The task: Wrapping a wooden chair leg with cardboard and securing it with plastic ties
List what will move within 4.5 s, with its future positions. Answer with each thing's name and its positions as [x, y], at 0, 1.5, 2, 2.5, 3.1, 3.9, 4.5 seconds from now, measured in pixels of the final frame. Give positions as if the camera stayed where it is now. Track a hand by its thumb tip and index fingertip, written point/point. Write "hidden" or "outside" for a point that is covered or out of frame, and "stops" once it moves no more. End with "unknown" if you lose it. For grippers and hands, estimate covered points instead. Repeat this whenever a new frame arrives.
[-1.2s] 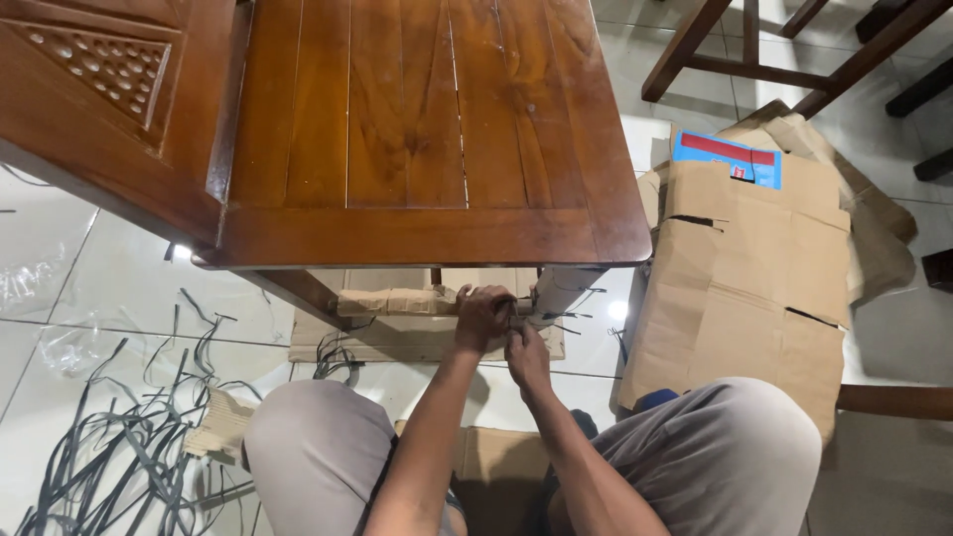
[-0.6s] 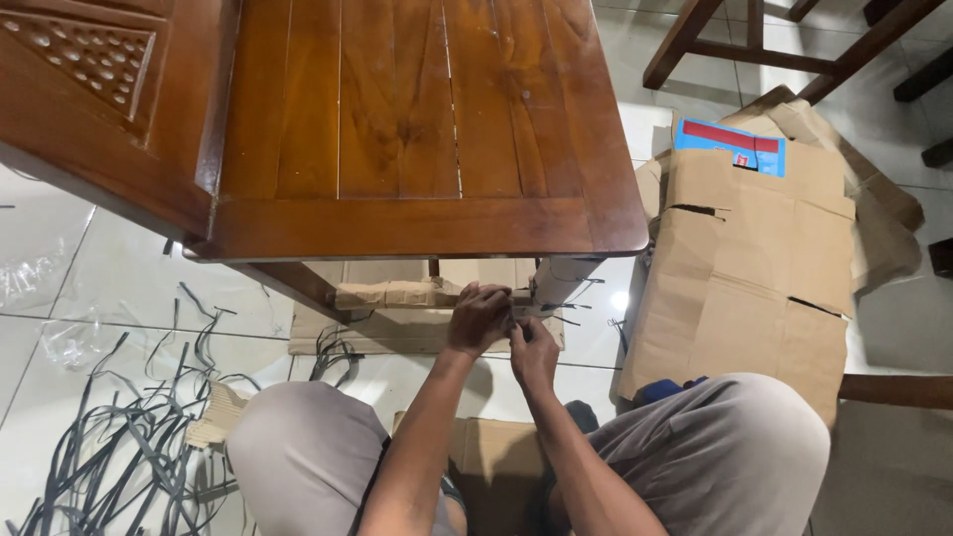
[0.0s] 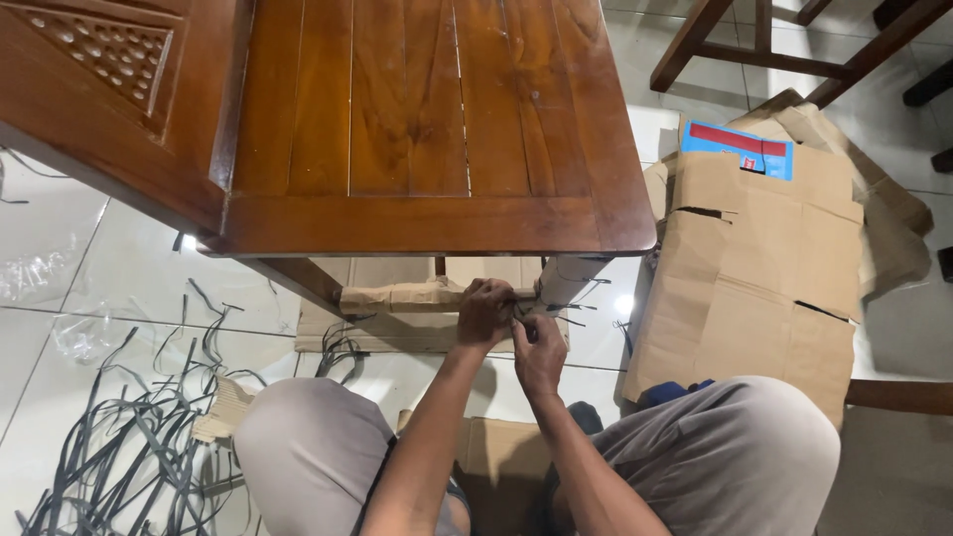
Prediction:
left hand: [514, 305]/[515, 300] [511, 305]/[515, 301] [509, 303]/[504, 293] [513, 300]/[510, 298] [511, 277]/[507, 284] [508, 276]/[510, 287] [514, 297]/[513, 300]
right hand: [514, 324]/[521, 324] [518, 319]/[514, 317] [516, 308]/[515, 303] [508, 310]/[508, 313] [518, 324]/[517, 320] [518, 318]/[517, 318] [520, 306]/[525, 306]

